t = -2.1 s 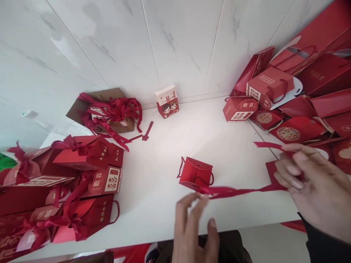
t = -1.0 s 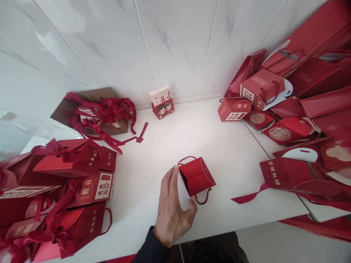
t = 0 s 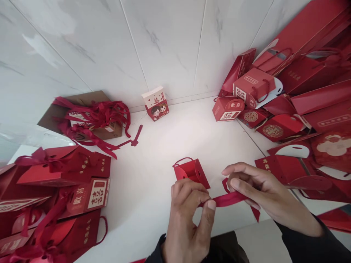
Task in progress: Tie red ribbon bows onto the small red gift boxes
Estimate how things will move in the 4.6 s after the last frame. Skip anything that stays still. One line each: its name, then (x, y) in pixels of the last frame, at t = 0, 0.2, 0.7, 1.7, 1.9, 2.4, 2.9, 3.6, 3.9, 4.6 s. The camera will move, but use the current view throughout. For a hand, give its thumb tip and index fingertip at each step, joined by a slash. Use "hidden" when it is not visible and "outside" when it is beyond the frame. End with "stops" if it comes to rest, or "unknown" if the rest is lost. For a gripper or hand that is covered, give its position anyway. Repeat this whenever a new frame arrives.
small red gift box with cord handles: (192, 175) (192, 175) (195, 177) (195, 176) (196, 177) (187, 178) stops
red satin ribbon: (229, 198) (212, 196) (219, 183) (211, 180) (206, 186) (194, 184) (188, 183) stops
left hand: (209, 200)/(215, 207) (207, 199)/(212, 210) (192, 179)/(197, 170) (193, 175)/(197, 177) (190, 176)/(196, 178) (181, 186)/(174, 177) (177, 188)/(172, 179) stops
right hand: (226, 178)/(219, 177) (212, 197)/(204, 192) (209, 168)/(214, 179) (206, 166)/(208, 174) (202, 169)/(196, 166) (190, 178)/(192, 185) (184, 179)/(189, 186) (183, 177)/(186, 185) (184, 178)/(188, 185) (186, 181)/(191, 187)

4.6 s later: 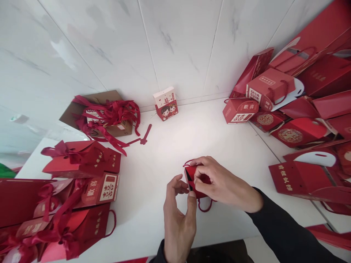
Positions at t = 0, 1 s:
red satin ribbon: (197, 183) (186, 182)
left hand: (189, 189)/(182, 178) (177, 178)/(182, 184)
right hand: (195, 181)/(201, 188) (194, 176)/(194, 179)

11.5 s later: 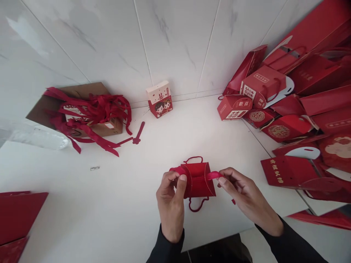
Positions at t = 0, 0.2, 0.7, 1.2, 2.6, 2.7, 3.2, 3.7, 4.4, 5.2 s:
small red gift box with cord handles: (197, 180) (197, 180) (197, 180) (198, 180) (205, 185) (204, 185) (205, 187) (201, 185) stops
red satin ribbon: (203, 175) (201, 178) (198, 179) (196, 178) (207, 188) (189, 174) (194, 185) (197, 185) (198, 183) (194, 182)
left hand: (181, 176)/(182, 177) (176, 177)/(178, 180) (174, 173)/(178, 175) (170, 175)/(176, 180) (201, 178)/(204, 178) (196, 179)/(203, 176) (195, 179)/(199, 173) (180, 189)/(181, 204) (185, 186)/(186, 190) (188, 182)/(190, 179)
right hand: (218, 177)/(214, 181) (213, 178)/(212, 181) (219, 175)/(216, 181) (220, 173)/(219, 181) (216, 173)/(212, 180) (213, 171)/(203, 175) (208, 169)/(209, 176) (227, 169)/(227, 174) (214, 175)/(210, 178) (216, 178)/(209, 170)

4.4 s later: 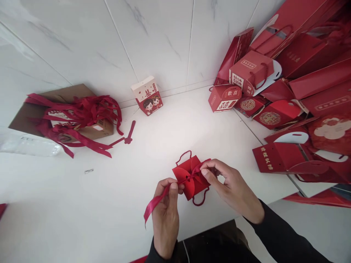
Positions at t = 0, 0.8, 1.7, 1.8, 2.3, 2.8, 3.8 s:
small red gift box with cord handles: (191, 178) (190, 179) (199, 182) (199, 182) (196, 182) (197, 181) (200, 182)
red satin ribbon: (188, 178) (182, 176) (190, 171) (193, 175) (197, 177) stops
left hand: (174, 181)/(176, 185) (175, 177)/(179, 174) (159, 152)/(164, 155) (157, 160)/(161, 160) (191, 185)/(194, 178) (189, 184)/(192, 182) (180, 179)/(184, 182)
right hand: (202, 168)/(199, 171) (203, 171)/(195, 164) (209, 156)/(204, 139) (215, 157)/(213, 143) (203, 177)/(200, 181) (208, 174)/(207, 179) (212, 170)/(208, 171)

